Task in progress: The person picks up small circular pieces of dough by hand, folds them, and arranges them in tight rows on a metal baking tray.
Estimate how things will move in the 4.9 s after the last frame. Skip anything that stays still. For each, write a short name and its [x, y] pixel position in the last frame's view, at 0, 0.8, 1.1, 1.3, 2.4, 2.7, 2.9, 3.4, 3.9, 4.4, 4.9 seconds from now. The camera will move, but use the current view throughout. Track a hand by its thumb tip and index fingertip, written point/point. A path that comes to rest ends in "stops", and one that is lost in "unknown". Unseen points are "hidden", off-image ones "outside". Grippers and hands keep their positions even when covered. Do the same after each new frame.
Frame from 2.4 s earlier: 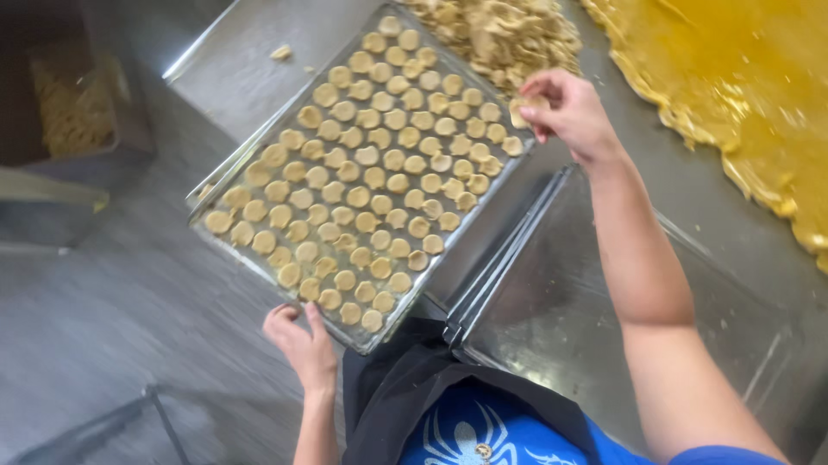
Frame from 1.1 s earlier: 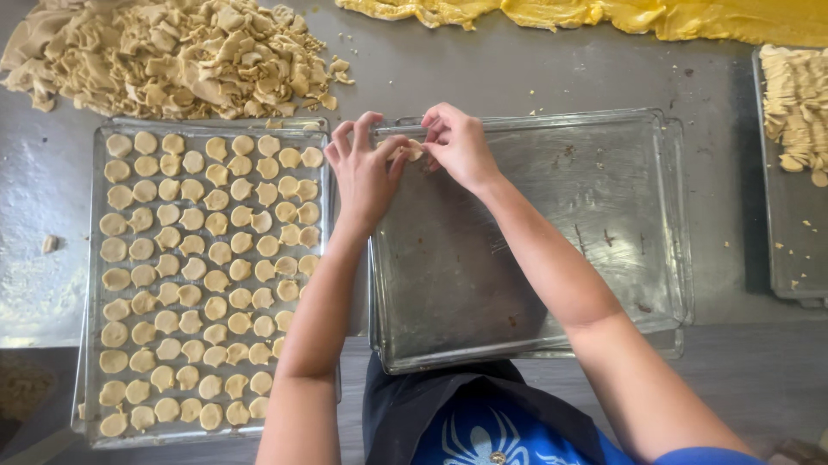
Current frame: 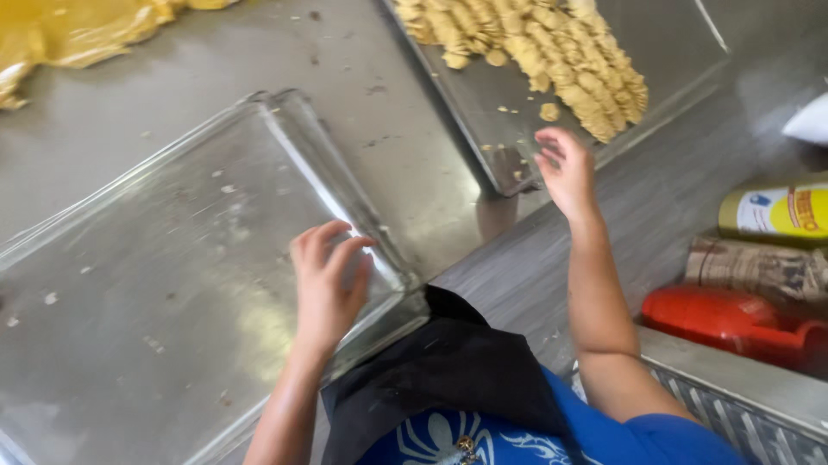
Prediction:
stack of dough rounds: hidden [491, 87] [515, 79] [464, 98] [156, 285] [108, 259] [136, 227] [166, 199] [193, 184] [215, 172] [229, 170]
left hand: [366, 261]/[368, 242] [469, 215]/[472, 199] [446, 225]/[448, 209] [357, 243]/[349, 225] [92, 338]/[68, 329] [83, 273]/[68, 267] [74, 260]/[48, 246] [95, 245]/[78, 241] [150, 208]/[132, 184] [181, 205]/[162, 192] [182, 202]/[172, 198]
right hand: [535, 158]/[536, 134] [499, 113]/[478, 76] [511, 95]/[508, 62] [482, 109]/[462, 84] [146, 302]/[138, 282] [105, 263]/[92, 248] [118, 246]/[114, 222] [156, 215]/[144, 199] [192, 193]/[181, 173] [205, 182]/[197, 164] [224, 176]/[212, 159]

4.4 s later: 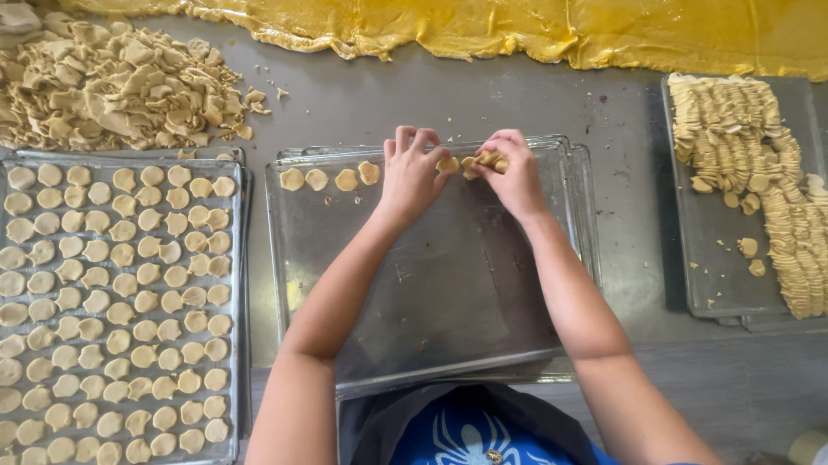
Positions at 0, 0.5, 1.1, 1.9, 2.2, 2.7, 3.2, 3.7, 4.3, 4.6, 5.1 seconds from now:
stack of dough rounds: [490, 161] [507, 165] [546, 174] [522, 199] [538, 194] [537, 202] [499, 222] [381, 227] [336, 234] [326, 246] [321, 261]
small dough round: hidden hidden hidden hidden hidden hidden hidden [287, 215] [202, 206] stops
left hand: [448, 175]/[446, 159] [448, 172]/[446, 167] [491, 165]/[492, 153] [508, 196]/[504, 181] [501, 182]/[494, 177] [467, 156]/[468, 144] [492, 230]/[487, 215] [305, 209]/[291, 199] [319, 244]/[316, 218] [314, 253]/[304, 237] [308, 264]/[302, 249]
right hand: [475, 165]/[483, 150] [497, 168]/[502, 152] [538, 177]/[540, 165] [524, 199]/[518, 185] [536, 193]/[536, 184] [535, 202]/[537, 193] [503, 218]/[496, 205] [377, 226]/[378, 216] [333, 230]/[333, 217] [318, 242]/[318, 233] [310, 259]/[304, 252]

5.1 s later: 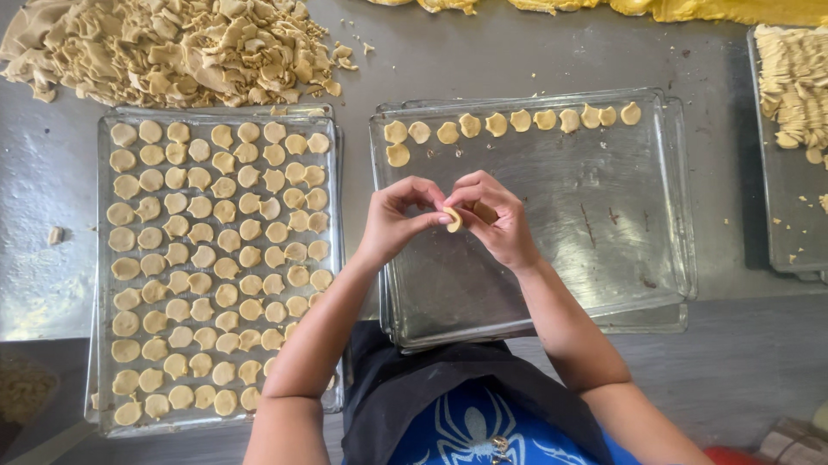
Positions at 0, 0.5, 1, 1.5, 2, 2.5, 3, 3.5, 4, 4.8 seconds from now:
stack of dough rounds: [463, 216] [492, 177] [520, 155] [483, 143] [487, 137] hidden hidden hidden hidden hidden
stack of dough rounds: hidden hidden hidden hidden hidden hidden hidden outside outside [757, 195]
left hand: [446, 219]/[437, 204] [446, 189]/[432, 177] [453, 154]/[448, 136] [463, 158]/[462, 133] [465, 152]/[462, 132] [452, 149]/[469, 128] [600, 217]/[629, 195] [766, 246]/[793, 230] [818, 205]/outside [712, 197]/[707, 180]
right hand: [454, 213]/[450, 206] [483, 176]/[481, 171] [509, 158]/[525, 140] [490, 142]/[488, 129] [494, 136]/[493, 129] [500, 128]/[506, 118] [700, 162]/[713, 150] outside outside [755, 200]/[741, 183]

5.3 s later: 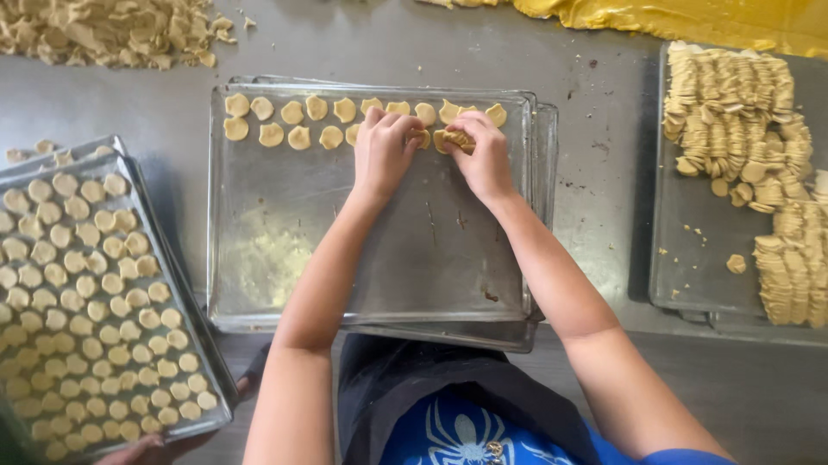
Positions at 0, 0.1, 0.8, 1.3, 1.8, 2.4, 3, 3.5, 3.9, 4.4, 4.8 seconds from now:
stack of dough rounds: [457, 139] [468, 139] [529, 153] [522, 128] [526, 124] [398, 156] [364, 161] [380, 159] hidden hidden hidden
left hand: [419, 139]/[418, 127] [421, 140]/[418, 130] [486, 144]/[484, 135] [456, 147]/[453, 130] [457, 136]/[455, 126] [309, 156]/[301, 140] [326, 173]/[310, 150] [358, 172]/[345, 145] [374, 170]/[363, 143] [526, 200]/[539, 177] [663, 249]/[676, 228]
right hand: [445, 141]/[450, 125] [458, 138]/[464, 124] [509, 153]/[515, 143] [512, 136]/[510, 120] [511, 127]/[514, 117] [391, 164]/[384, 148] [360, 166]/[355, 148] [382, 156]/[387, 150] [405, 158]/[419, 138] [581, 191]/[592, 176] [707, 243]/[717, 207]

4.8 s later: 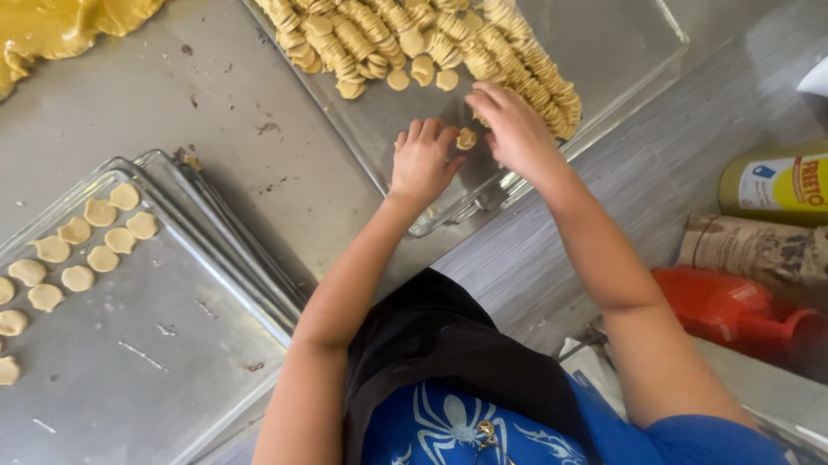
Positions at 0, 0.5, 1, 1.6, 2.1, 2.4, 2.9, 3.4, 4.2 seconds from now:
stack of dough rounds: [484, 114] [486, 109] [464, 98] [186, 267] [213, 240] [216, 242] [252, 228] [252, 219] [132, 378]
left hand: [461, 162]/[457, 136] [469, 152]/[466, 135] [418, 149]/[406, 135] [161, 283]/[141, 277] [192, 273]/[161, 261] [197, 273]/[167, 263] [209, 276]/[184, 270] [207, 279]/[177, 262] [84, 417]/[67, 416]
right hand: [490, 133]/[468, 97] [489, 129]/[475, 96] [458, 91]/[444, 69] [180, 275]/[166, 259] [206, 246]/[197, 234] [208, 248]/[210, 233] [230, 242]/[238, 228] [239, 230]/[230, 208] [134, 379]/[112, 372]

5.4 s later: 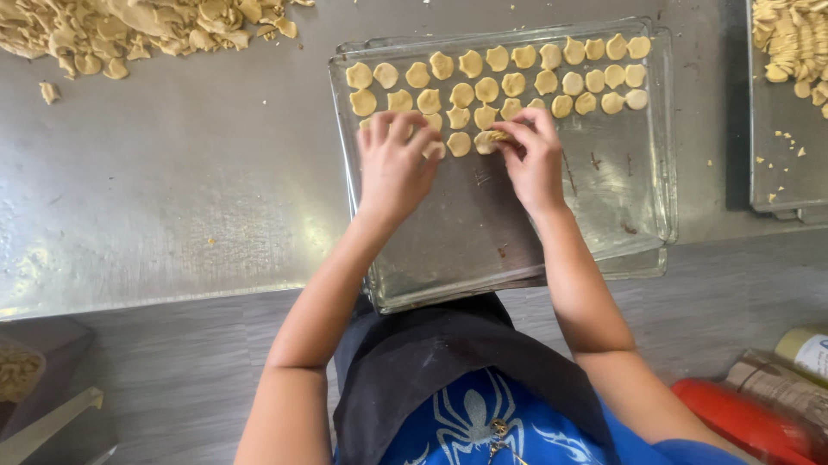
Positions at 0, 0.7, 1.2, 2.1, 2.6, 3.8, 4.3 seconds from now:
stack of dough rounds: [497, 138] [520, 115] [532, 103] hidden hidden hidden hidden
stack of dough rounds: hidden hidden hidden [825, 141] [789, 175] [554, 134] [572, 135]
left hand: [434, 154]/[435, 140] [496, 131]/[496, 113] [498, 124]/[499, 104] [720, 196]/[732, 184] [572, 151]/[580, 133] [507, 156]/[501, 124] [516, 170]/[510, 144]
right hand: [503, 143]/[498, 124] [522, 116]/[532, 105] [528, 107]/[542, 91] [811, 185]/[807, 147] [790, 189]/[789, 151] [538, 134]/[545, 118] [556, 141]/[552, 124]

